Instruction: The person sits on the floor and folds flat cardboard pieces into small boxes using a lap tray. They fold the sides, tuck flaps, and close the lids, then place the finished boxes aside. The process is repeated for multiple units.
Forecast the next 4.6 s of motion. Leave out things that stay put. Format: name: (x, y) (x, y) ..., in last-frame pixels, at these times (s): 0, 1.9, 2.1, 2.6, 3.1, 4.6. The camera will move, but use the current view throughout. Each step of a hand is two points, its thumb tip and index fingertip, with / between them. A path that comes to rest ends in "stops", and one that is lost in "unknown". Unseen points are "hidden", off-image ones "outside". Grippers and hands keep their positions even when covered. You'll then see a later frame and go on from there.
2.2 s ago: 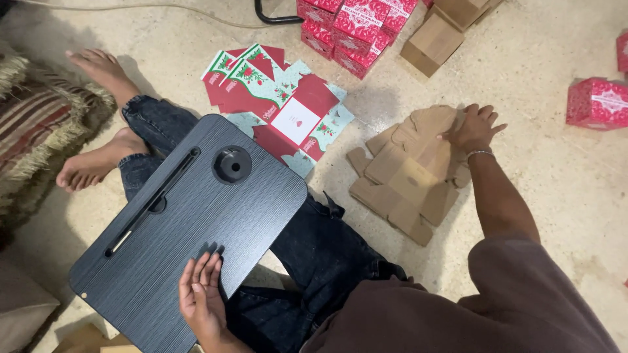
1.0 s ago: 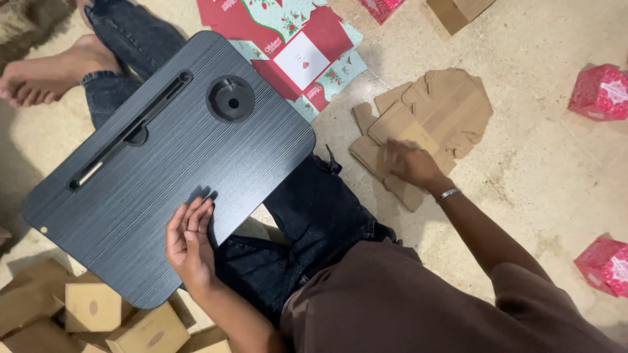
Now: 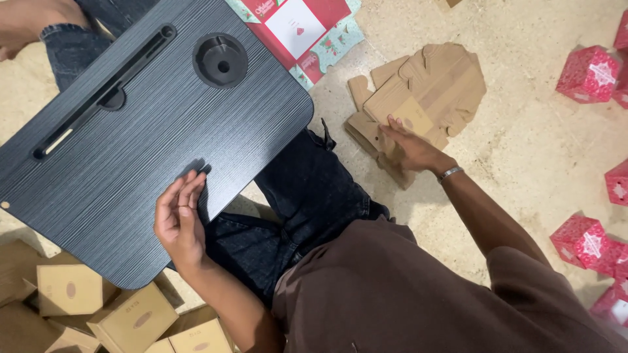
brown wood-grain cardboard box blank: (420, 111) (166, 142) (137, 171) (162, 134) (170, 161) (173, 180)
left hand: (186, 205)/(181, 180) (118, 230)/(87, 212) (117, 220)/(82, 199) (42, 57)/outside (64, 95)/(65, 85) (83, 170)/(92, 143)
right hand: (398, 165)/(379, 125) (263, 186)/(262, 189) (284, 205)/(287, 214) (163, 188)/(125, 158) (151, 189)/(128, 152) (210, 211)/(188, 190)

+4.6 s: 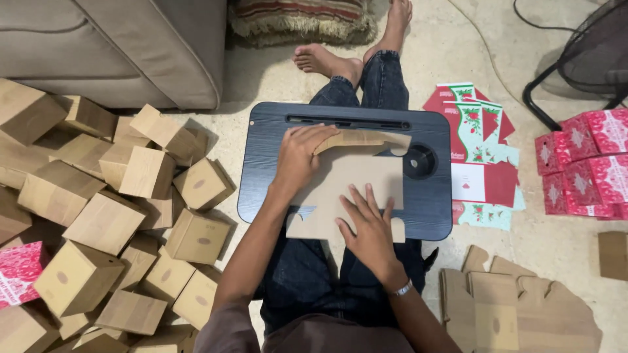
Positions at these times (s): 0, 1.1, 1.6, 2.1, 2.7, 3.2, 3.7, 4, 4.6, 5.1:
brown wood-grain cardboard box blank: (347, 186) (347, 188) (349, 176) (352, 162) (354, 180) (341, 198) (339, 205) (340, 182) (313, 180) (316, 186)
left hand: (321, 143)/(339, 137) (316, 216)/(341, 204) (320, 144)/(322, 124) (319, 167)/(316, 145) (315, 228)/(323, 226) (319, 202)/(312, 196) (338, 228)/(334, 210) (331, 231)/(328, 231) (363, 251)/(368, 226) (351, 211)/(357, 198)
right hand: (336, 220)/(340, 198) (349, 183)/(348, 155) (332, 243)/(339, 214) (342, 234)/(345, 223) (377, 235)/(365, 227) (343, 232)/(353, 206) (337, 242)/(340, 219) (381, 229)/(377, 231) (396, 196)/(379, 180) (358, 216)/(367, 181)

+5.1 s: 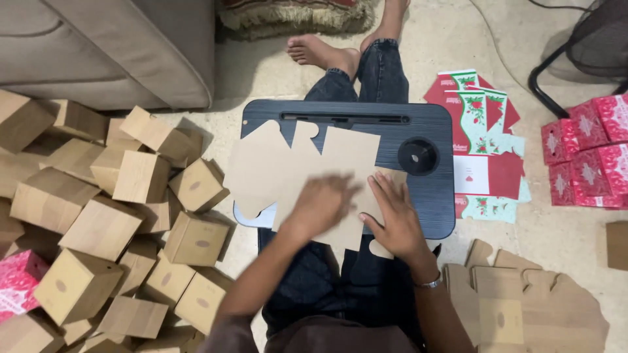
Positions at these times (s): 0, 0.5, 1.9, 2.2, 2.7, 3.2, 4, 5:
brown wood-grain cardboard box blank: (316, 184) (325, 192) (327, 209) (329, 207) (337, 206) (326, 209) (327, 194) (345, 190)
left hand: (353, 209)/(358, 195) (344, 165)/(350, 129) (306, 198)/(306, 185) (292, 211)/(299, 195) (278, 187)/(275, 185) (287, 277)/(269, 206) (269, 211)/(282, 208) (315, 212)/(287, 174)
right hand: (360, 214)/(368, 177) (365, 173)/(398, 131) (301, 210)/(300, 170) (304, 201)/(300, 182) (290, 198)/(284, 160) (272, 221)/(266, 189) (283, 221)/(271, 177) (319, 210)/(314, 175)

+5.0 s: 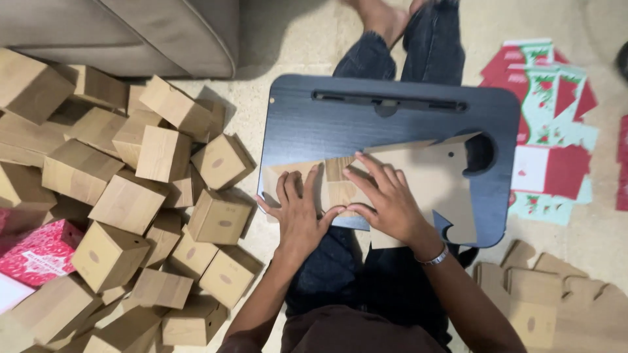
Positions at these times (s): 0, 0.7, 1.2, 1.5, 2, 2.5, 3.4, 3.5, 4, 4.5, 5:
brown wood-grain cardboard box blank: (378, 188) (360, 190) (355, 185) (354, 185) (369, 197) (361, 210) (357, 157) (361, 158) (364, 147) (363, 138) (370, 121)
left hand: (342, 209)/(314, 166) (361, 240)/(344, 179) (369, 201)/(351, 165) (366, 204)/(356, 168) (380, 217)/(382, 202) (387, 227)/(392, 212) (329, 183)/(337, 181) (334, 187)/(344, 185) (349, 197)/(371, 188) (362, 215)/(362, 200) (356, 176)/(366, 160)
right hand: (346, 208)/(344, 171) (398, 222)/(393, 200) (395, 251)/(392, 201) (423, 260)/(422, 236) (429, 225)/(432, 225) (409, 226)/(410, 217) (403, 196)/(402, 200) (402, 196)/(401, 199) (374, 206)/(373, 196) (396, 217)/(391, 206) (387, 162)/(391, 158)

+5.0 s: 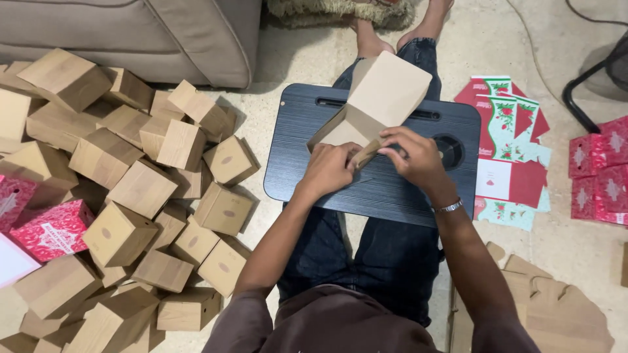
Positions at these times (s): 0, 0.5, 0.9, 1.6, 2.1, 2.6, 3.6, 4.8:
brown wood-grain cardboard box blank: (365, 118) (376, 122) (376, 125) (376, 129) (376, 132) (353, 142) (345, 144) (362, 148)
left hand: (352, 163)/(360, 152) (353, 160)/(361, 153) (354, 160)/(364, 135) (348, 165)/(341, 167) (351, 169)/(350, 169) (365, 200)/(363, 174) (334, 102)/(333, 94) (332, 116)/(345, 111)
right hand: (378, 150)/(381, 146) (367, 153)/(362, 150) (367, 155)/(364, 150) (363, 162)/(361, 159) (361, 168)/(358, 167) (391, 164)/(388, 162) (358, 139)/(400, 87) (397, 111)/(386, 108)

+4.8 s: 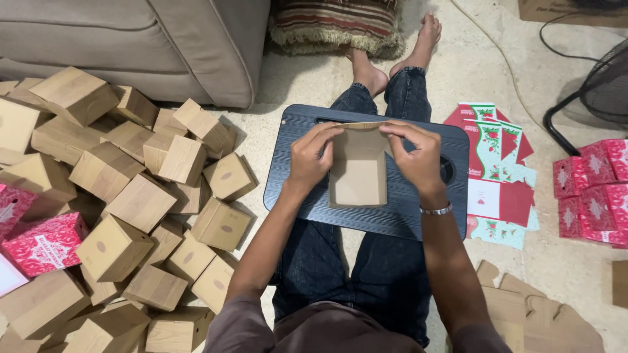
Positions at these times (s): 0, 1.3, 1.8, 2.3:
left hand: (331, 135)/(343, 130) (332, 183)/(329, 175) (353, 195)/(352, 175) (348, 205)/(353, 197)
right hand: (391, 131)/(380, 128) (385, 182)/(395, 192) (380, 201)/(387, 166) (379, 196)/(371, 187)

